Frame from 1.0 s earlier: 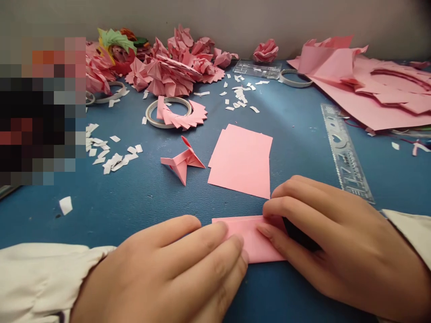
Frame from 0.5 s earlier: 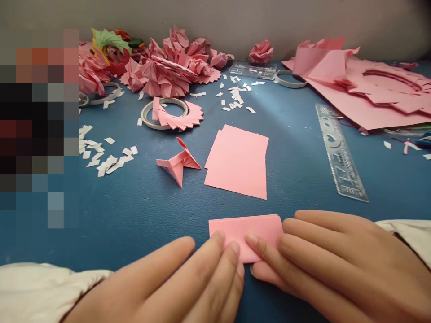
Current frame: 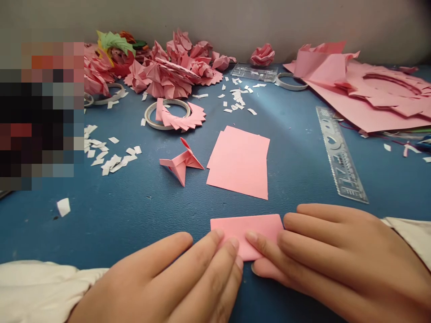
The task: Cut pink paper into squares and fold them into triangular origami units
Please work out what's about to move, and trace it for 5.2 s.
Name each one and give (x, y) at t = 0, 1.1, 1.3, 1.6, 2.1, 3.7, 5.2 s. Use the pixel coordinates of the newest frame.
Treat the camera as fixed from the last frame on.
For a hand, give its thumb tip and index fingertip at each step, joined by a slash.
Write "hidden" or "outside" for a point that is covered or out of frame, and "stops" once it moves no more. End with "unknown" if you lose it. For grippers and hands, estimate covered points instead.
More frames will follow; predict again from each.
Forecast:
pink paper square with a center crease: (247, 237) (252, 241) (252, 241) (251, 261) (254, 260) (246, 270) (250, 271)
left hand: (219, 285)/(235, 267) (252, 274)/(241, 241) (245, 252)/(233, 229) (225, 294)/(234, 289) unknown
right hand: (262, 251)/(274, 265) (277, 303)/(303, 294) (280, 279)/(306, 285) (295, 258)/(302, 263) (267, 220)/(295, 260) (261, 254)/(240, 241) (263, 237)/(244, 232)

